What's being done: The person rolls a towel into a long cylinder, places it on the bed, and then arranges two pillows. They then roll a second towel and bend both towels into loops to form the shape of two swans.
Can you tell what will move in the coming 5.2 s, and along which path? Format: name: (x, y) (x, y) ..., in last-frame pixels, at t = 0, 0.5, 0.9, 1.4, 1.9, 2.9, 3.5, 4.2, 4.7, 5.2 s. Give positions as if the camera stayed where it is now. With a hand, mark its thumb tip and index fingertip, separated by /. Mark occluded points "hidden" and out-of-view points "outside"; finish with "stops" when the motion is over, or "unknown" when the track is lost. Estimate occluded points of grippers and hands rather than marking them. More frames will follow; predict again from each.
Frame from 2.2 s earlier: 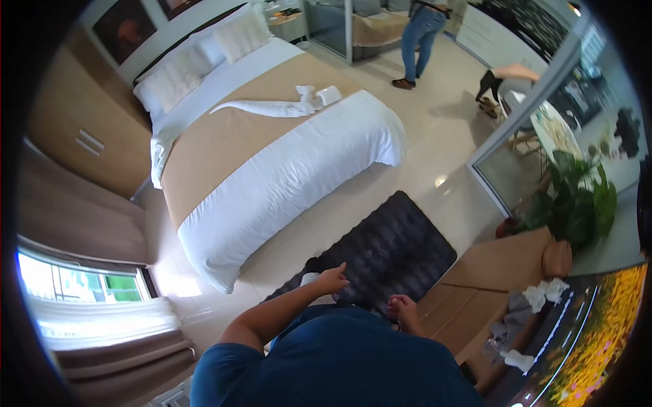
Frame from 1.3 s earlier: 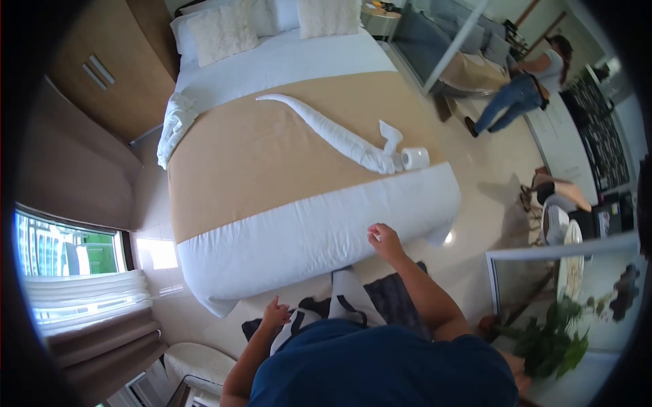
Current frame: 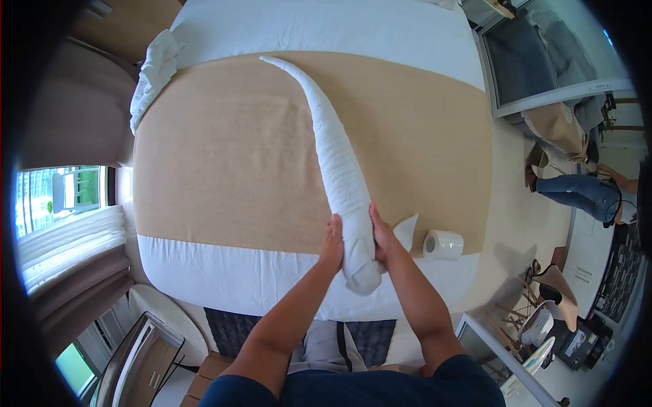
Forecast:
white towel rolled into a long cone: (340, 173) (261, 213) (229, 216) (108, 196) (95, 193) (168, 209) (259, 128) (249, 127) (237, 127) (246, 135)
left hand: (332, 212)/(345, 214) (275, 296)/(243, 273) (213, 307)/(214, 288) (117, 317)/(120, 294) (90, 317)/(94, 291) (111, 260)/(125, 222) (176, 138)/(200, 104) (181, 136)/(189, 100) (161, 136)/(164, 117) (155, 99)/(158, 83)
right hand: (372, 202)/(348, 211) (268, 263)/(263, 260) (255, 258)/(252, 256) (196, 175)/(197, 158) (231, 127)/(238, 107) (234, 131)/(223, 128) (326, 116)/(332, 119) (356, 125)/(351, 113) stops

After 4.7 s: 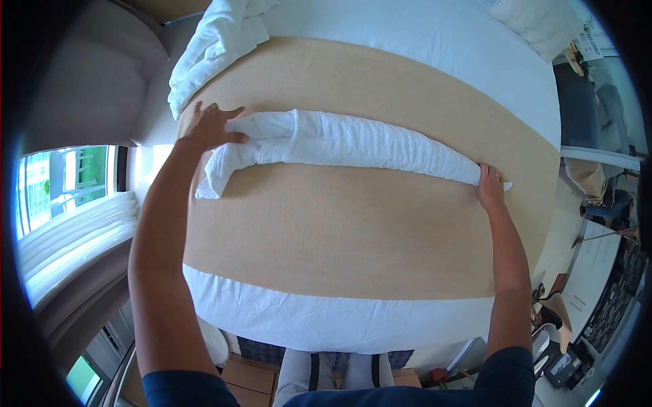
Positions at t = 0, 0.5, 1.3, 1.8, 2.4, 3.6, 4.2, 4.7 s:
white towel rolled into a long cone: (346, 140) (343, 146) (381, 156) stops
white bath towel with label: (219, 46) (219, 46) hidden outside outside outside (531, 387) (574, 328)
left hand: (241, 137)/(244, 106) (225, 72)/(234, 50) unknown
right hand: (484, 182)/(482, 164) (481, 179)/(479, 164) (471, 211)/(493, 180) outside outside outside unknown

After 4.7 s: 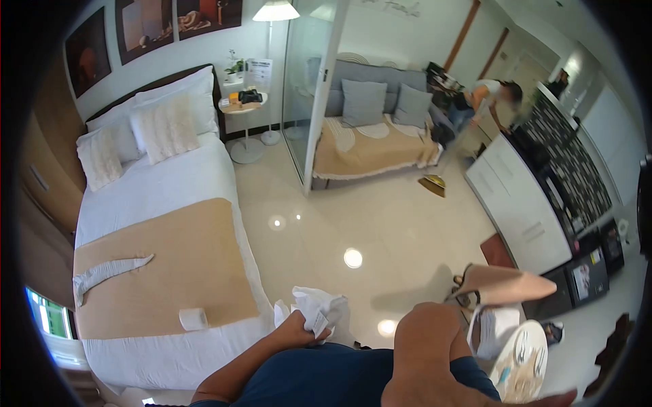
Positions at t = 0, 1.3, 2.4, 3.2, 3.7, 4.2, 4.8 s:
white bath towel with label: (316, 313) (184, 132) (178, 129) (180, 129) (190, 136) (203, 151) (195, 148)
left hand: (328, 322)/(323, 299) (188, 129)/(181, 139) (183, 118)/(177, 136) (186, 117)/(179, 135) (196, 125)/(190, 143) (210, 139)/(204, 158) (199, 141)/(197, 156)
right hand: (544, 369)/(575, 332) (187, 106)/(189, 102) (148, 116)/(144, 119) (152, 121)/(151, 123) (163, 117)/(161, 108) (165, 114)/(163, 110) (188, 144)/(185, 151)

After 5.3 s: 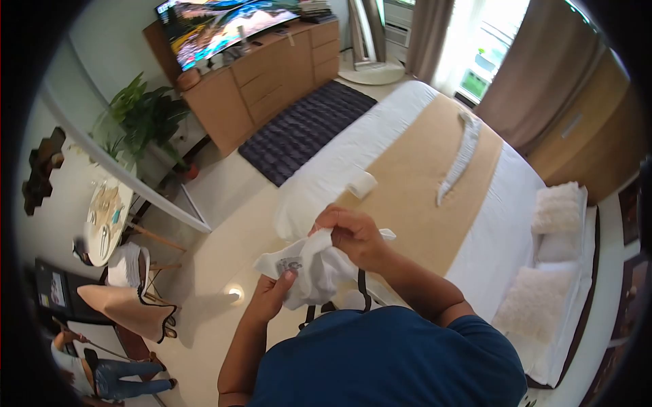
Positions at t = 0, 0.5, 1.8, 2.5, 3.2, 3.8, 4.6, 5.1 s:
white bath towel with label: (314, 267) (236, 220) (366, 99) (359, 109) (383, 167) (377, 183) (371, 187) (371, 187)
left hand: (290, 267)/(299, 255) (135, 161)/(136, 157) (283, 62)/(288, 60) (355, 26)/(360, 27) (452, 76)/(457, 77) (467, 110)/(469, 111) (406, 111)/(416, 114) (347, 139)/(355, 150)
right hand: (325, 235)/(317, 231) (263, 85)/(259, 80) outside outside (417, 204)/(422, 210) (415, 235)/(415, 240) (353, 215)/(351, 215) (358, 207)/(360, 212)

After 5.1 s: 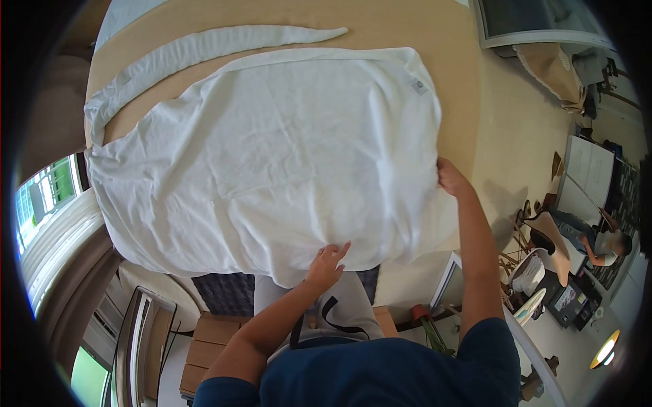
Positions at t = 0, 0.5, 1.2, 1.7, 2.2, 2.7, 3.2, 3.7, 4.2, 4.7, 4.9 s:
white bath towel with label: (285, 163) (285, 163) (300, 172) (306, 181) (301, 179) (277, 172) (276, 159) (277, 162) (295, 162) (293, 171) (290, 172)
toilet paper roll: hidden (492, 129) (377, 10) stops
left hand: (341, 263)/(349, 240) (373, 237)/(380, 216) (404, 52)/(385, 40) (428, 43)/(421, 28) (379, 97)/(381, 78) (150, 272)/(147, 272) (145, 260)/(134, 256) (134, 267)/(125, 263) (197, 87)/(203, 69) (208, 68)/(207, 63) (202, 65)/(197, 65)
right hand: (428, 164)/(421, 155) (508, 133)/(508, 132) (423, 216)/(437, 212) (469, 242)/(469, 245) (456, 229)/(453, 231) (461, 234)/(460, 240) (418, 231)/(424, 233) (398, 230)/(405, 228) (450, 81)/(448, 67) (451, 51)/(454, 48) (448, 67)/(448, 60)

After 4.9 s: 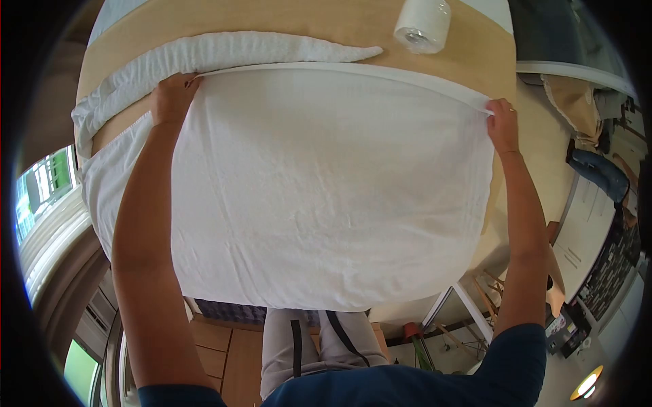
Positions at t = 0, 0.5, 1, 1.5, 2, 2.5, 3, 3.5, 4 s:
white bath towel with label: (295, 188) (307, 187) (287, 193) (284, 198) (279, 204) (283, 214) (281, 215) (274, 214) (274, 219)
right hand: (491, 110)/(492, 102) (488, 104)/(488, 93) (479, 113)/(480, 107) (475, 132)/(479, 125) (470, 157)/(473, 148) (462, 184)/(469, 172) (461, 193)/(463, 185) (450, 208)/(454, 198) (441, 222)/(446, 210)

